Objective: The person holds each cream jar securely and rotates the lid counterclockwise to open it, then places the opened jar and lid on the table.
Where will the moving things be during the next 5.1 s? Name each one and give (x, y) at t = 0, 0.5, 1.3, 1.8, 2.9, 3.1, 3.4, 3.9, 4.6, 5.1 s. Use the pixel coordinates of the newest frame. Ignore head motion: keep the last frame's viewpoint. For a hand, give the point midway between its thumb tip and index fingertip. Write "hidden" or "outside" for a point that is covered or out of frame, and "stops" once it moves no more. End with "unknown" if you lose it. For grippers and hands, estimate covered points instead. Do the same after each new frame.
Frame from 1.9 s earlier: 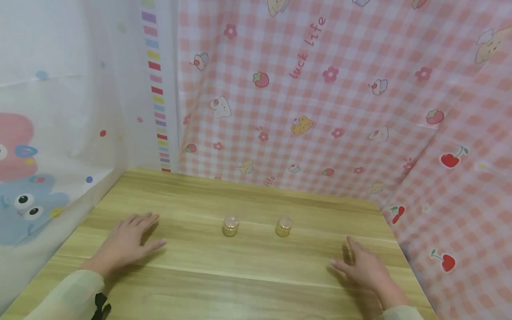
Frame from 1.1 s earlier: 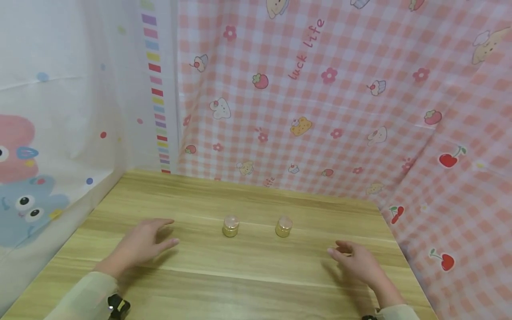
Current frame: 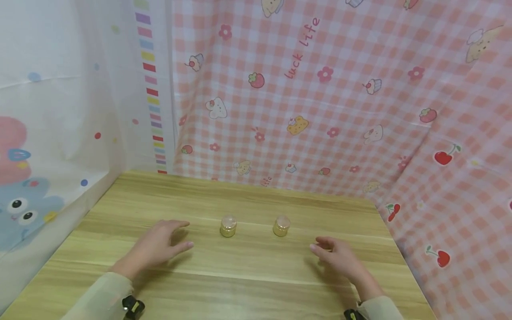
round gold jar lid: (282, 222) (282, 222) (282, 222) (282, 222) (283, 223) (283, 223) (282, 221) (285, 222) (282, 222) (275, 231)
right hand: (310, 239) (304, 239) (294, 234) (284, 229) (277, 229) (277, 227) (277, 224) (278, 227) (276, 229) (271, 239)

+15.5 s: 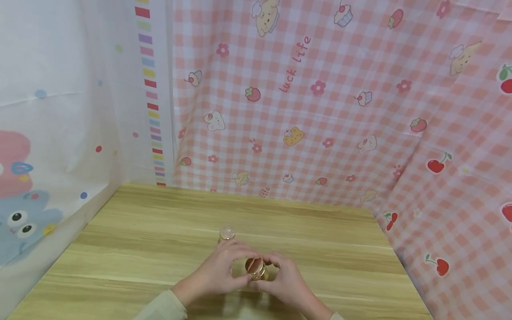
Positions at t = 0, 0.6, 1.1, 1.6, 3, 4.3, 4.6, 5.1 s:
round gold jar lid: (254, 268) (255, 266) (255, 267) (255, 267) (253, 270) (252, 265) (246, 260) (239, 256)
left hand: (255, 262) (255, 262) (258, 263) (257, 263) (255, 265) (254, 261) (249, 255) (245, 250)

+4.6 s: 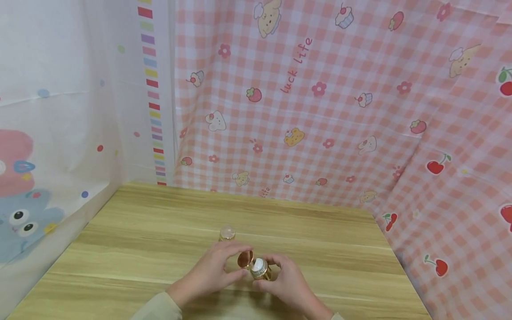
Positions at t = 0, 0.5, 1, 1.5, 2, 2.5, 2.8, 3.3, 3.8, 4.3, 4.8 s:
small gold cream jar: (261, 269) (263, 268) (279, 264) (309, 240) (297, 236) stops
round gold jar lid: (246, 260) (239, 255) (238, 258) (249, 254) (269, 244) (272, 242) (273, 240) stops
left hand: (250, 255) (245, 250) (244, 254) (254, 250) (272, 241) (274, 241) (275, 240) (275, 236) stops
right hand: (254, 266) (257, 265) (271, 261) (302, 238) (293, 233) (293, 235) (293, 238) (293, 238) (296, 239) (299, 241) (300, 242)

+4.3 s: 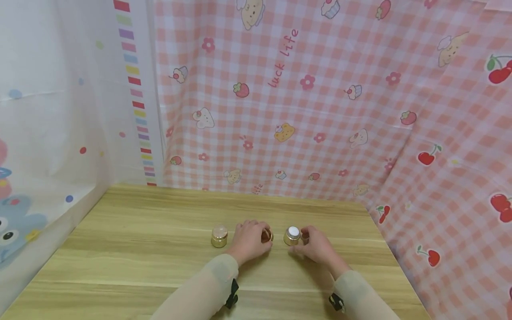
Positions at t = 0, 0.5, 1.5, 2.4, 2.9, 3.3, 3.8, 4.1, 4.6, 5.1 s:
small gold cream jar with lid: (219, 236) (219, 236) (219, 236) (219, 236) (219, 236) (219, 236) (219, 236) (218, 236) (219, 235) (228, 251)
left hand: (269, 232) (269, 232) (266, 234) (271, 240) (222, 264) (206, 244) (215, 237) (220, 235) (223, 236) (232, 251)
right hand: (293, 237) (294, 238) (293, 238) (296, 240) (288, 251) (259, 249) (240, 245) (237, 245) (237, 244) (231, 246)

